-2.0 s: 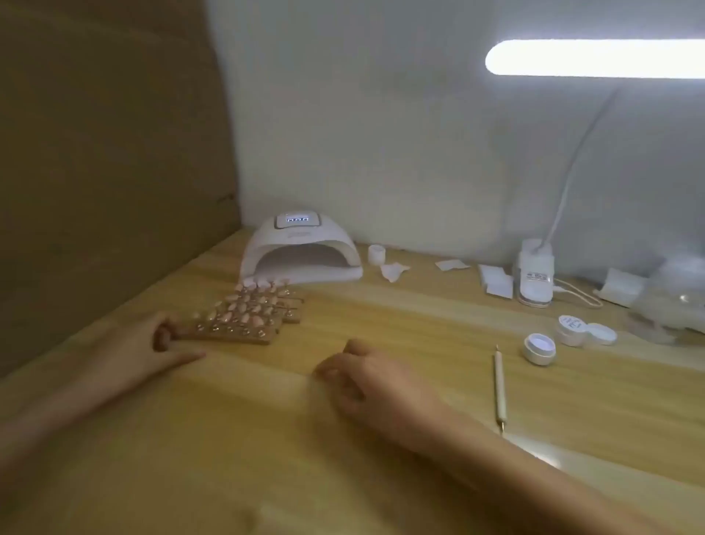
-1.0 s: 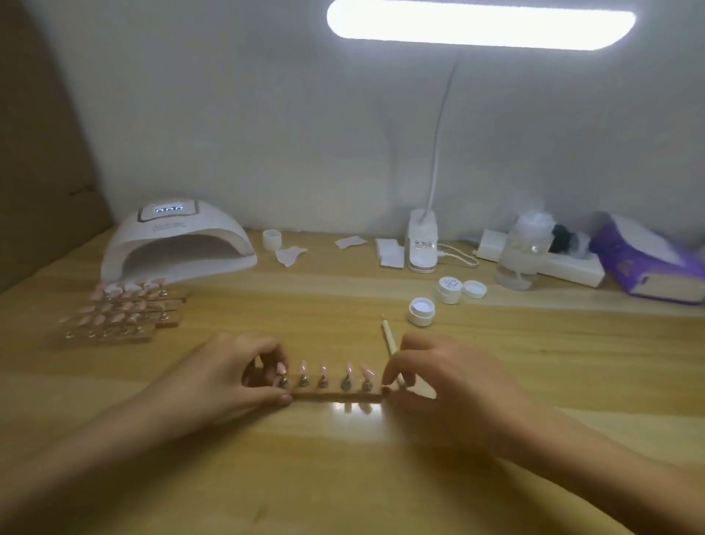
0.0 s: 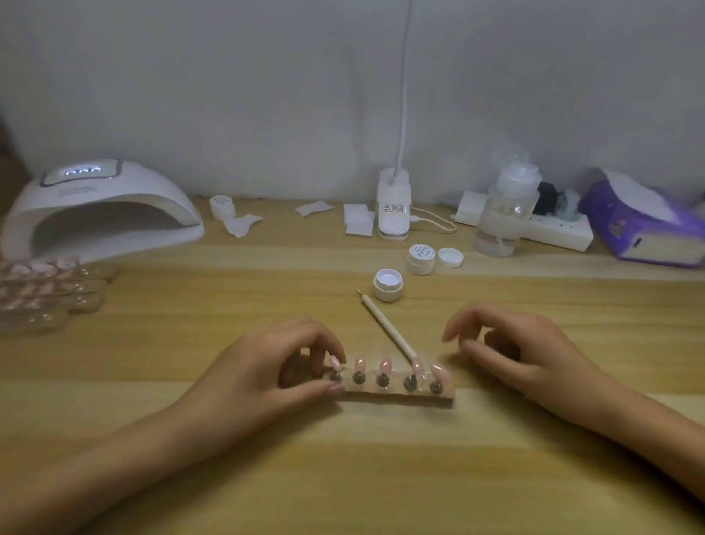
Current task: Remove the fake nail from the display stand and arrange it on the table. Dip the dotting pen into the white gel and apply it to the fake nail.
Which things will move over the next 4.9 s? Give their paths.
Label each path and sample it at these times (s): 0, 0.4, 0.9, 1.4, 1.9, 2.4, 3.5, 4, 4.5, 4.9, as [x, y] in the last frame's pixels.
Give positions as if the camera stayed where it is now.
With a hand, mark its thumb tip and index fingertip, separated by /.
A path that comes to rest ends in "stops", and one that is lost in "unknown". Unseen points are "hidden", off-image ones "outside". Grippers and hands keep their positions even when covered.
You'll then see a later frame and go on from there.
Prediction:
white dotting pen: [391, 330] [390, 330] [436, 319] [472, 247] [455, 253] [458, 261] [439, 263] [463, 249] [466, 251] [468, 257]
pink fake nail on metal holder: [334, 365] [335, 367] [332, 375] [333, 329] [358, 295] [355, 307] [364, 291] [356, 282] [356, 290] [361, 308]
left hand: [344, 394]/[341, 367] [340, 385]/[335, 381] [339, 383]/[336, 382] [340, 337]/[338, 337] [357, 306]/[353, 302] [351, 318]/[349, 313] [362, 299]/[360, 297] [358, 290]/[355, 286] [361, 296]/[355, 293] [365, 318]/[360, 313]
right hand: [459, 344]/[451, 346] [404, 324]/[388, 329] [428, 307]/[425, 310] [460, 238]/[437, 241] [427, 244]/[408, 238] [432, 254]/[409, 255] [406, 253]/[419, 267] [431, 235]/[439, 252] [423, 241]/[439, 252] [417, 249]/[434, 259]

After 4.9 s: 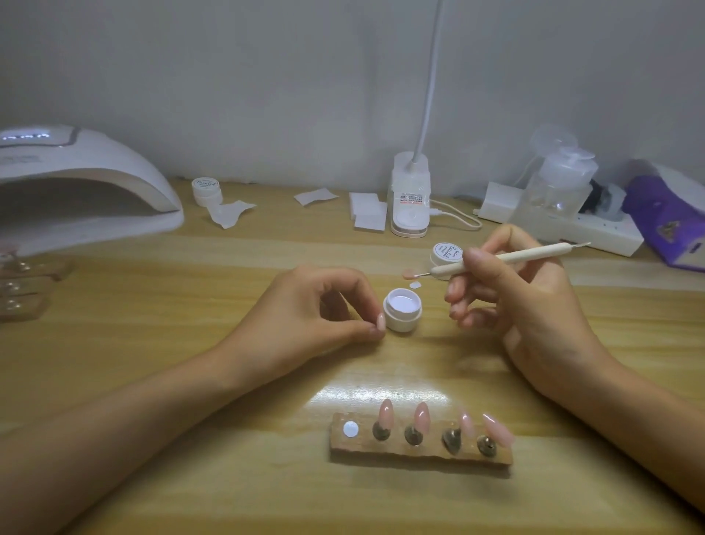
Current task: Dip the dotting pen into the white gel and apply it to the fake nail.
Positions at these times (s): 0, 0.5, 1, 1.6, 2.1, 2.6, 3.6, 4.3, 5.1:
white dotting pen: [501, 259] [472, 293] [490, 284] [487, 289] [479, 296] [479, 296] [469, 299] [473, 297] [469, 302]
pink fake nail on metal holder: [380, 323] [379, 332] [364, 305] [371, 319] [398, 356] [384, 336] stops
left hand: [384, 335]/[379, 331] [386, 348]/[375, 338] [378, 320]/[371, 315] [365, 334]/[375, 316] [392, 365]/[397, 361] [387, 348]/[385, 345] stops
right hand: [459, 250]/[480, 264] [430, 290]/[446, 306] [453, 281]/[468, 296] [443, 292]/[458, 302] [435, 293]/[446, 309] [433, 293]/[449, 311] [422, 298]/[435, 314] [428, 292]/[443, 308] [422, 302]/[437, 319]

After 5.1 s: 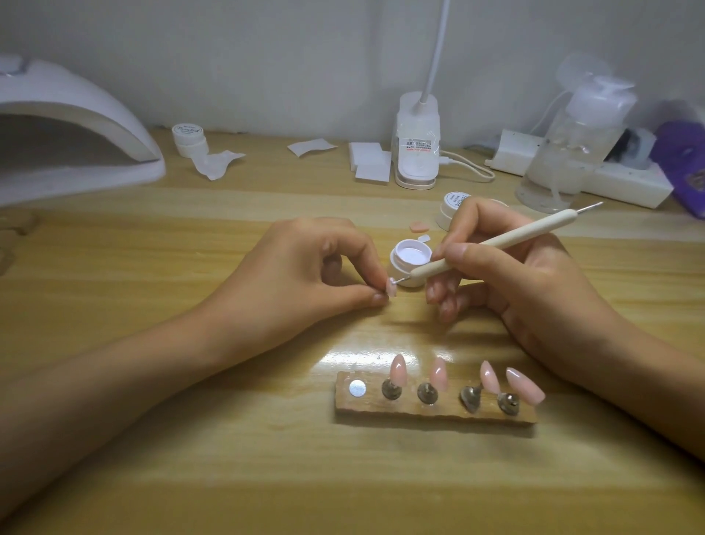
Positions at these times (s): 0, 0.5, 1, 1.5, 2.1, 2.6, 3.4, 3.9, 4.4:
white dotting pen: [493, 245] [490, 247] [501, 240] [491, 250] [490, 251] [504, 240] [516, 222] [519, 220] [544, 200]
pink fake nail on metal holder: [391, 288] [391, 288] [392, 288] [392, 287] [391, 287] [391, 289] [358, 373] stops
pink fake nail on metal holder: [398, 372] [398, 372] [398, 372] [398, 372] [398, 372] [398, 372] [398, 372] [401, 369] [402, 393]
left hand: [393, 303]/[390, 299] [394, 304]/[389, 298] [394, 302]/[389, 298] [394, 303]/[388, 298] [395, 304]/[389, 299] [389, 304]/[386, 298] [369, 403]/[363, 390] [404, 399]/[403, 398] [396, 393]/[397, 410]
right hand: [437, 249]/[456, 265] [435, 251]/[453, 265] [447, 240]/[463, 258] [434, 257]/[454, 270] [434, 258]/[451, 271] [449, 243]/[464, 260] [479, 217]/[483, 228] [480, 217]/[488, 229] [496, 186]/[514, 206]

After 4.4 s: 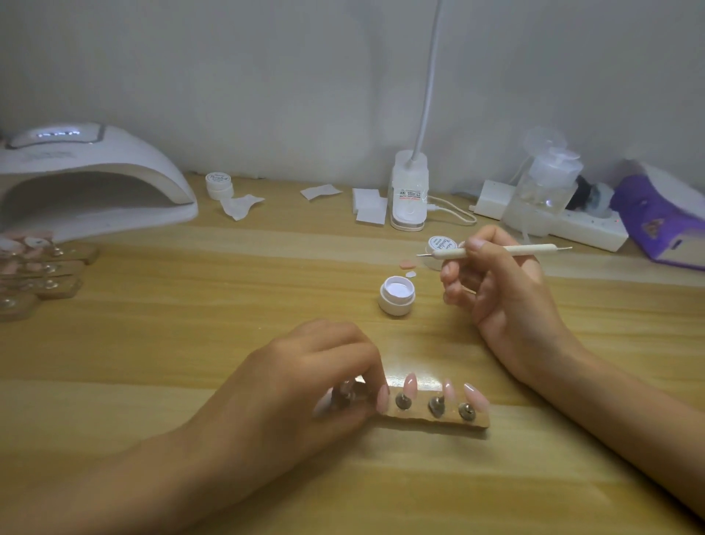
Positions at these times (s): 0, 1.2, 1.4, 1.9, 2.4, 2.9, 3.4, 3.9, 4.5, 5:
white dotting pen: [495, 252] [459, 266] [467, 260] [491, 243] [483, 250] [458, 277] stops
pink fake nail on metal holder: [382, 399] [374, 282] [375, 287] [381, 317] stops
left hand: [376, 397]/[376, 409] [374, 292]/[374, 290] [372, 298]/[374, 295] [377, 326]/[379, 323] [375, 324]/[379, 321] [379, 326]/[380, 323] stops
right hand: [460, 239]/[473, 255] [421, 265]/[441, 276] [434, 256]/[449, 268] [466, 229]/[471, 246] [456, 240]/[465, 258] [422, 273]/[434, 290] [415, 279]/[428, 294] stops

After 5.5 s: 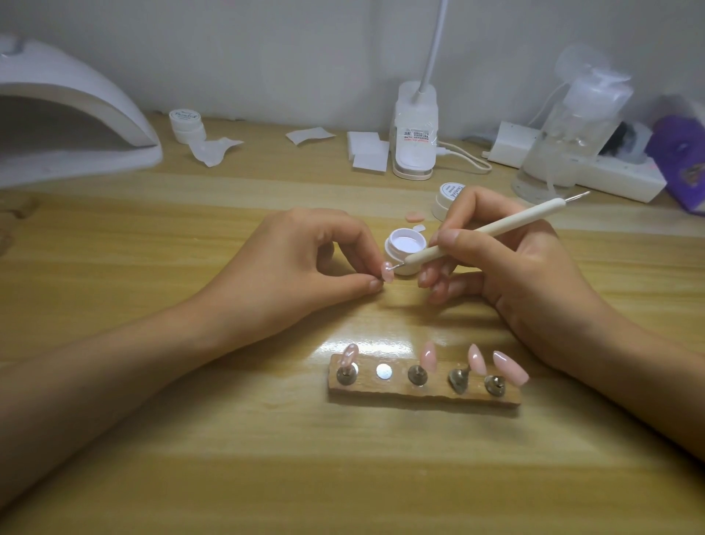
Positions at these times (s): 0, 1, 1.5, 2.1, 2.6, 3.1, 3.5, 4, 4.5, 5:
white dotting pen: [486, 232] [497, 227] [486, 237] [488, 236] [487, 232] [485, 233] [490, 229] [502, 222] [527, 204] [489, 211]
right hand: [432, 235]/[450, 250] [441, 223]/[461, 240] [432, 245]/[449, 259] [434, 239]/[452, 255] [434, 232]/[452, 247] [431, 234]/[449, 249] [438, 230]/[453, 248] [447, 215]/[466, 235] [463, 201]/[484, 216] [443, 212]/[459, 228]

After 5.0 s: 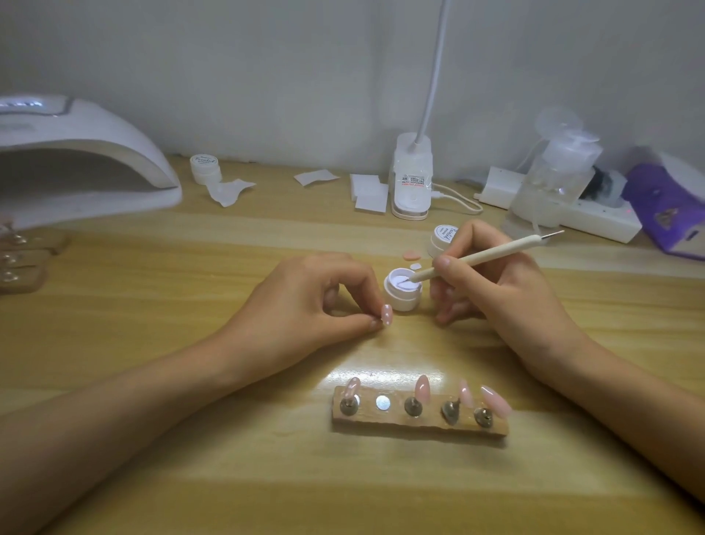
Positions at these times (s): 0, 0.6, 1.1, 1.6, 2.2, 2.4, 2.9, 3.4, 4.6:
white dotting pen: [476, 258] [506, 239] [475, 275] [471, 277] [479, 273] [483, 266] [496, 250] stops
pink fake nail on metal holder: [387, 315] [386, 314] [386, 313] [386, 315] [386, 314] [384, 312] [399, 291] [386, 387] [381, 392]
left hand: [380, 325]/[383, 323] [381, 325]/[382, 320] [382, 326]/[381, 322] [381, 326]/[381, 322] [381, 326]/[382, 322] [381, 326]/[381, 322] [416, 322]/[398, 309] [390, 400]/[387, 402] [415, 409]/[416, 414]
right hand: [435, 258]/[450, 272] [472, 225]/[472, 243] [428, 275]/[445, 291] [425, 279]/[440, 291] [435, 270]/[450, 285] [441, 261]/[452, 278] [469, 241]/[471, 251] [461, 247]/[465, 259] [465, 245]/[464, 257]

